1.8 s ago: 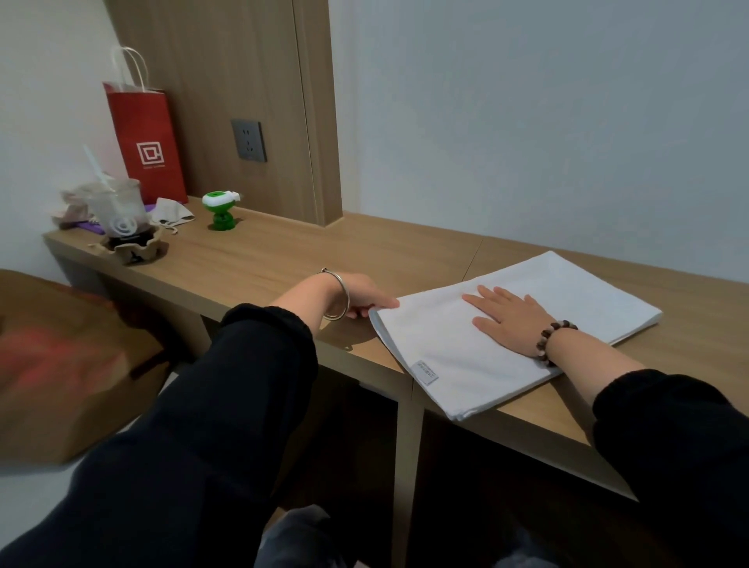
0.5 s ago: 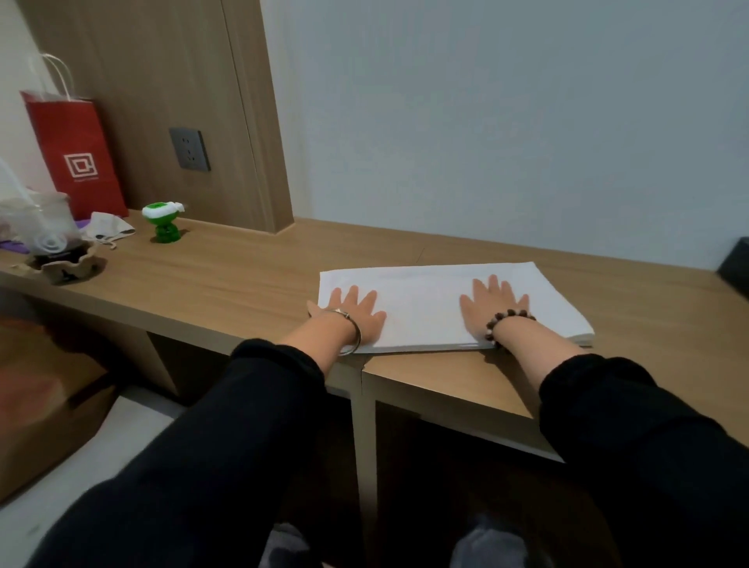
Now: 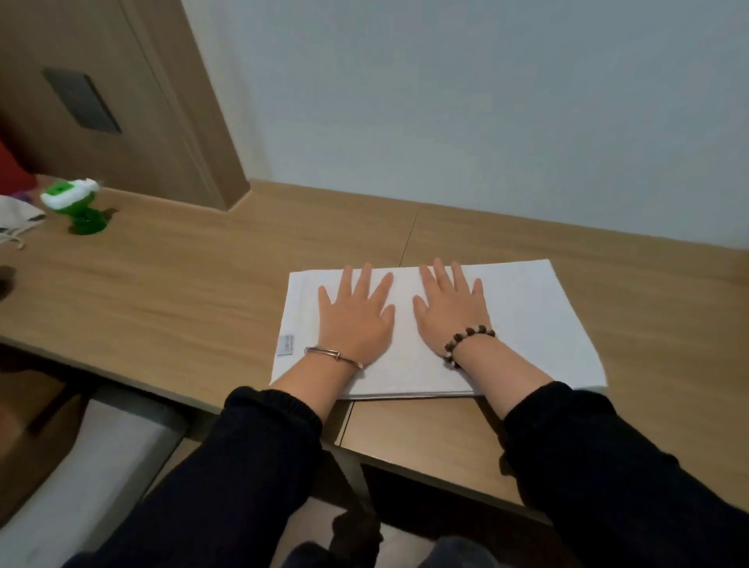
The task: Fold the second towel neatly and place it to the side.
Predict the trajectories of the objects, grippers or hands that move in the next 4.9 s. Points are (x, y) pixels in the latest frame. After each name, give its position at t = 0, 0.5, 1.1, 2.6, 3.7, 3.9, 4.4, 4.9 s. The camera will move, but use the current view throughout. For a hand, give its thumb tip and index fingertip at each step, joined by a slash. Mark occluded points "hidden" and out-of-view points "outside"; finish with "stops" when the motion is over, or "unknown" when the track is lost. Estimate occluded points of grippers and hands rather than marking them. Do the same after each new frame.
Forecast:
folded white towel with label: (435, 330) (435, 330) (435, 330) (352, 294) outside outside outside outside
left hand: (389, 301)/(387, 268) (389, 320)/(380, 283) (336, 328)/(318, 293) (262, 265)/(265, 263) outside unknown
right hand: (418, 293)/(424, 263) (469, 302)/(488, 271) (515, 320)/(530, 291) (394, 243)/(390, 248) outside outside outside outside

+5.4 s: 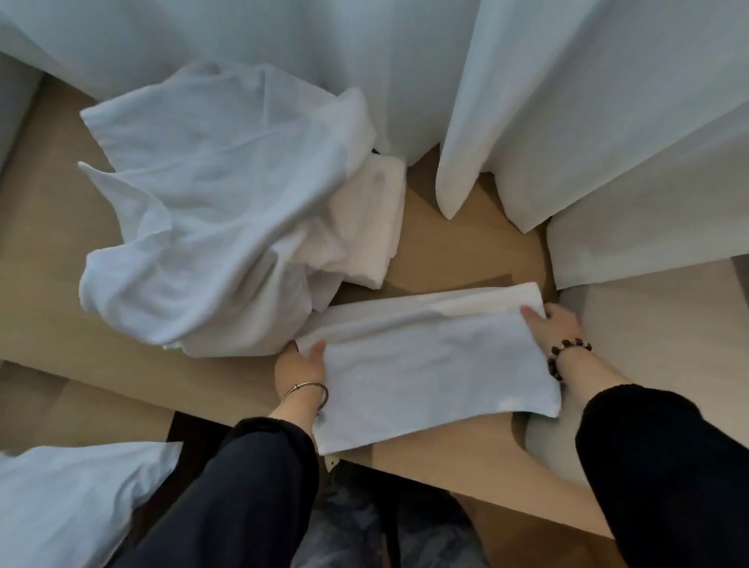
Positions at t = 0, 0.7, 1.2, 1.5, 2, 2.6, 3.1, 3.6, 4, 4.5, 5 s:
folded white towel with label: (427, 369) (419, 379) (423, 369) (417, 366) (417, 366) (415, 367) (414, 369) (418, 368) (410, 363) stops
loose white towel: (217, 193) (217, 193) (217, 193) (217, 193) (199, 144) (201, 153) stops
pile of white towels: (322, 252) (322, 252) (322, 252) (322, 252) (291, 225) stops
left hand: (319, 340)/(298, 342) (313, 329)/(292, 326) (311, 319)/(288, 314) (313, 316)/(298, 320) (259, 247)/(246, 243) (318, 319)/(310, 311) (307, 316)/(309, 320) (389, 349)/(403, 316) (361, 333)/(367, 303) (364, 350)/(381, 322) (381, 338)/(380, 296)
right hand: (522, 305)/(525, 315) (519, 346)/(520, 357) (528, 332)/(524, 334) (516, 331)/(538, 320) (432, 346)/(457, 308) (450, 315)/(460, 309) (448, 308)/(469, 313) (487, 295)/(501, 320) (416, 337)/(431, 303) (407, 352)/(408, 316) (444, 335)/(463, 299)

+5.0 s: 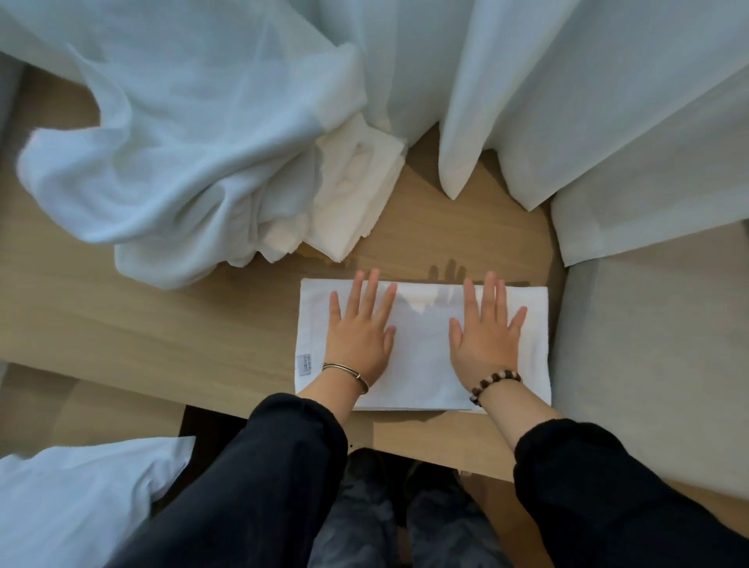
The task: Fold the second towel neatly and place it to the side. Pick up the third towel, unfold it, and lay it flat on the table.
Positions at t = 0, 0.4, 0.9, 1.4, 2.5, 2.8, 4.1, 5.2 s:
loose white towel: (193, 129) (193, 129) (193, 129) (134, 120) hidden hidden hidden hidden
left hand: (390, 321)/(388, 278) (332, 248)/(344, 178) (180, 192)/(171, 166) (166, 160)/(149, 55) unknown
right hand: (454, 316)/(473, 278) (410, 216)/(430, 164) (238, 179)/(247, 97) (195, 53)/(174, 66) unknown

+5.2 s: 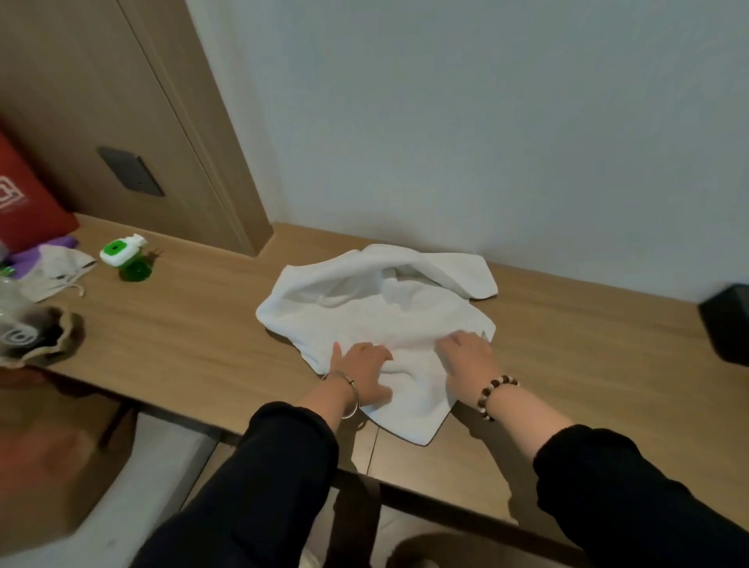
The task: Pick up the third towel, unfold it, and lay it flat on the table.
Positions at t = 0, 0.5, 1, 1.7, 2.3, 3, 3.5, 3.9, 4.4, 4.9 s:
loose white towel: (380, 322) (404, 326) (413, 319) (438, 329) (426, 269) (444, 311) (451, 310) (453, 320) (452, 345) (427, 358)
left hand: (388, 387)/(390, 357) (379, 350)/(384, 354) (381, 310)/(386, 310) (439, 300)/(431, 291) (341, 237)/(372, 225) (356, 298)/(334, 272) (354, 320)/(346, 287) (405, 356)/(391, 311) (252, 368)/(258, 348) (340, 343)/(329, 316)
right hand: (453, 370)/(441, 350) (470, 391)/(455, 348) (481, 326)/(484, 342) (480, 290)/(467, 272) (512, 247)/(501, 249) (486, 300)/(470, 280) (426, 318)/(428, 297) (424, 324)/(428, 297) (451, 358)/(449, 332) (413, 359)/(428, 381)

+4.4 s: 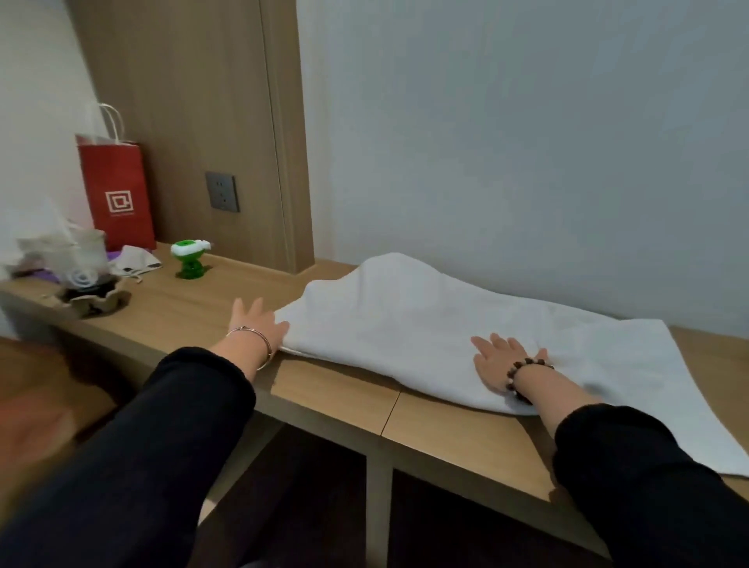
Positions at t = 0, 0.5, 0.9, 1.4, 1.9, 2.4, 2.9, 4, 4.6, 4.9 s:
loose white towel: (480, 340) (454, 352) (454, 352) (429, 361) (433, 355) (440, 355) (428, 342) (426, 335) (433, 332) (426, 325)
left hand: (272, 339)/(281, 329) (364, 328)/(356, 310) (355, 331)/(352, 308) (354, 332)/(354, 311) (339, 327)/(350, 276) (341, 330)/(364, 309) (346, 317)/(346, 283) (298, 367)/(295, 328) (256, 351)/(256, 322) (220, 335)/(243, 320)
right hand: (479, 354)/(476, 338) (439, 345)/(454, 367) (393, 317)/(401, 321) (396, 277)/(421, 274) (399, 347)/(387, 350) (389, 290)/(419, 304) (422, 216)/(418, 222) (333, 379)/(341, 352) (341, 351)/(352, 337) (360, 315)/(366, 325)

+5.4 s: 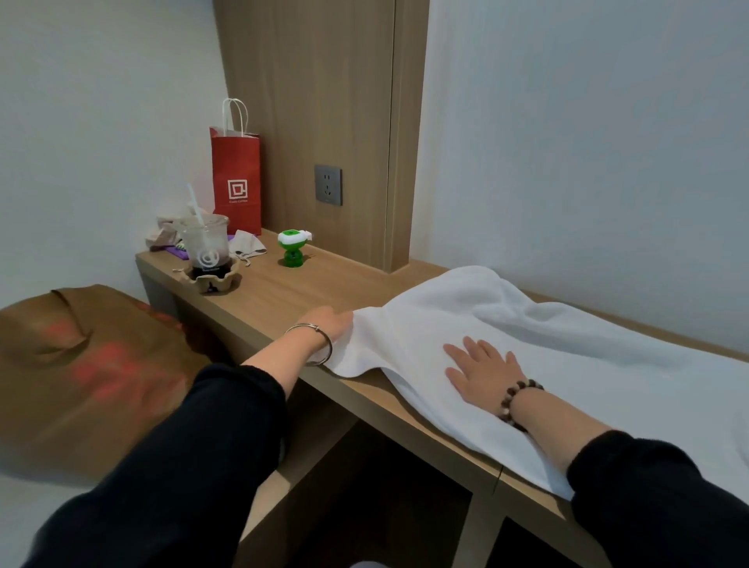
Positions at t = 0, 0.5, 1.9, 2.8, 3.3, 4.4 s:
loose white towel: (544, 369) (539, 367) (498, 380) (491, 384) (498, 380) (476, 359)
left hand: (349, 314)/(340, 327) (396, 346)/(371, 353) (359, 305)/(357, 306) (375, 287)/(381, 277) (385, 242)/(386, 246) (428, 261)/(427, 262)
right hand: (448, 369)/(446, 347) (461, 356)/(461, 335) (463, 329)/(462, 306) (471, 332)/(468, 301) (463, 335)/(457, 313) (511, 298)/(516, 302)

